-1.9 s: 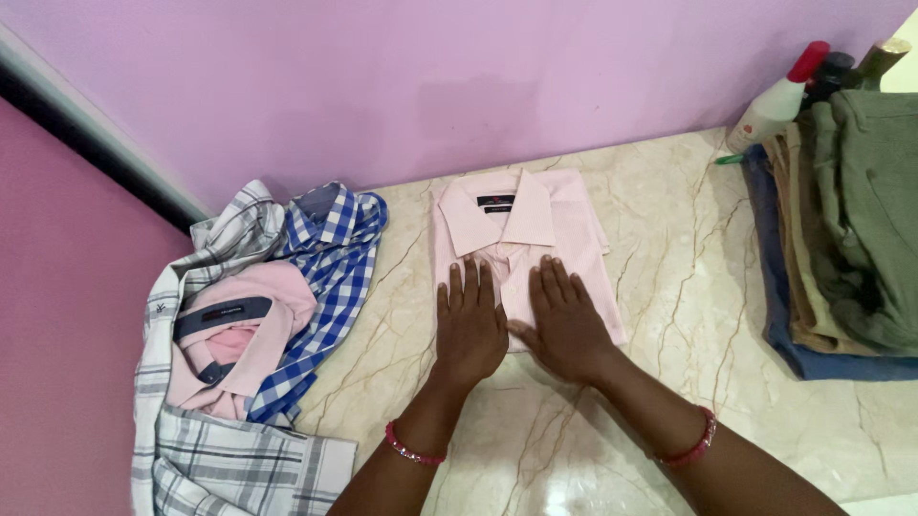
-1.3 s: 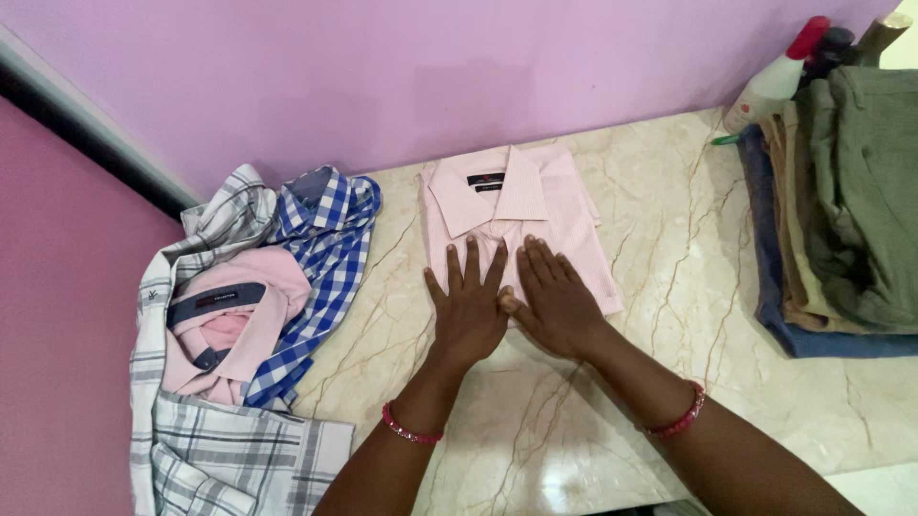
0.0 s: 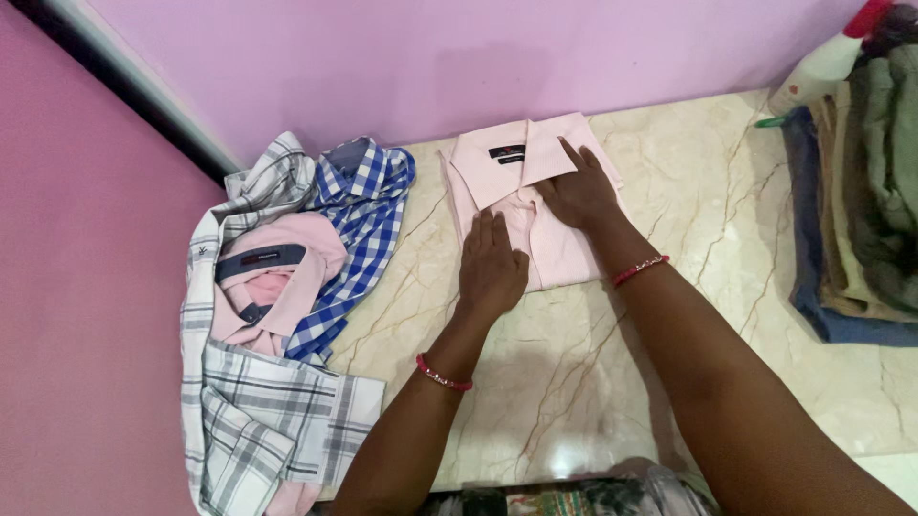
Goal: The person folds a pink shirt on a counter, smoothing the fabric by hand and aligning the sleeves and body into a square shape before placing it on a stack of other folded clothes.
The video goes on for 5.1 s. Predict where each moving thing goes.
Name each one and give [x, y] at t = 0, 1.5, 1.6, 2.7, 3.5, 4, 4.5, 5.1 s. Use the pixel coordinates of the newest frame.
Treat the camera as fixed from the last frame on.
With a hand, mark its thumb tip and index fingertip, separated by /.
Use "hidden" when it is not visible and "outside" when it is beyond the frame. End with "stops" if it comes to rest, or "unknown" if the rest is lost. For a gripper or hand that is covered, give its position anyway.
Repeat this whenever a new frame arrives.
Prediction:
left hand: [520, 250]/[495, 213] [516, 203]/[491, 177] [516, 203]/[491, 177] [515, 182]/[497, 165] stops
right hand: [535, 182]/[536, 158] [537, 174]/[543, 149] [541, 177]/[549, 163] [541, 178]/[546, 153] [536, 177]/[543, 160] [536, 217]/[561, 184] [533, 183]/[551, 168] [531, 173]/[547, 161]

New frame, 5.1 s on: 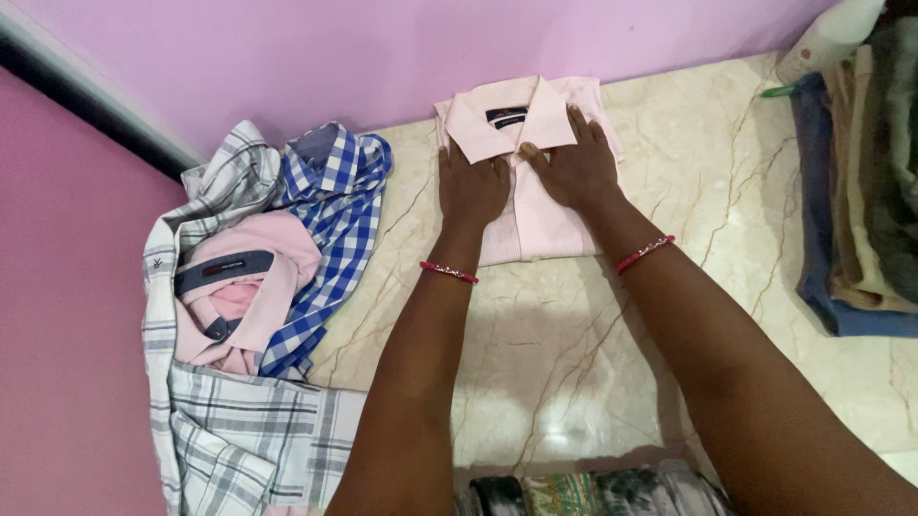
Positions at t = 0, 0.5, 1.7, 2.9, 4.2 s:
folded light pink collared shirt: [531, 172] [531, 172] [559, 180] [591, 212] outside
left hand: [503, 158]/[485, 141] [488, 170]/[459, 137] [483, 204]/[464, 187] [507, 212]/[508, 183] outside
right hand: [523, 148]/[540, 133] [558, 147]/[588, 109] [622, 170]/[642, 164] [663, 188]/[647, 154] outside

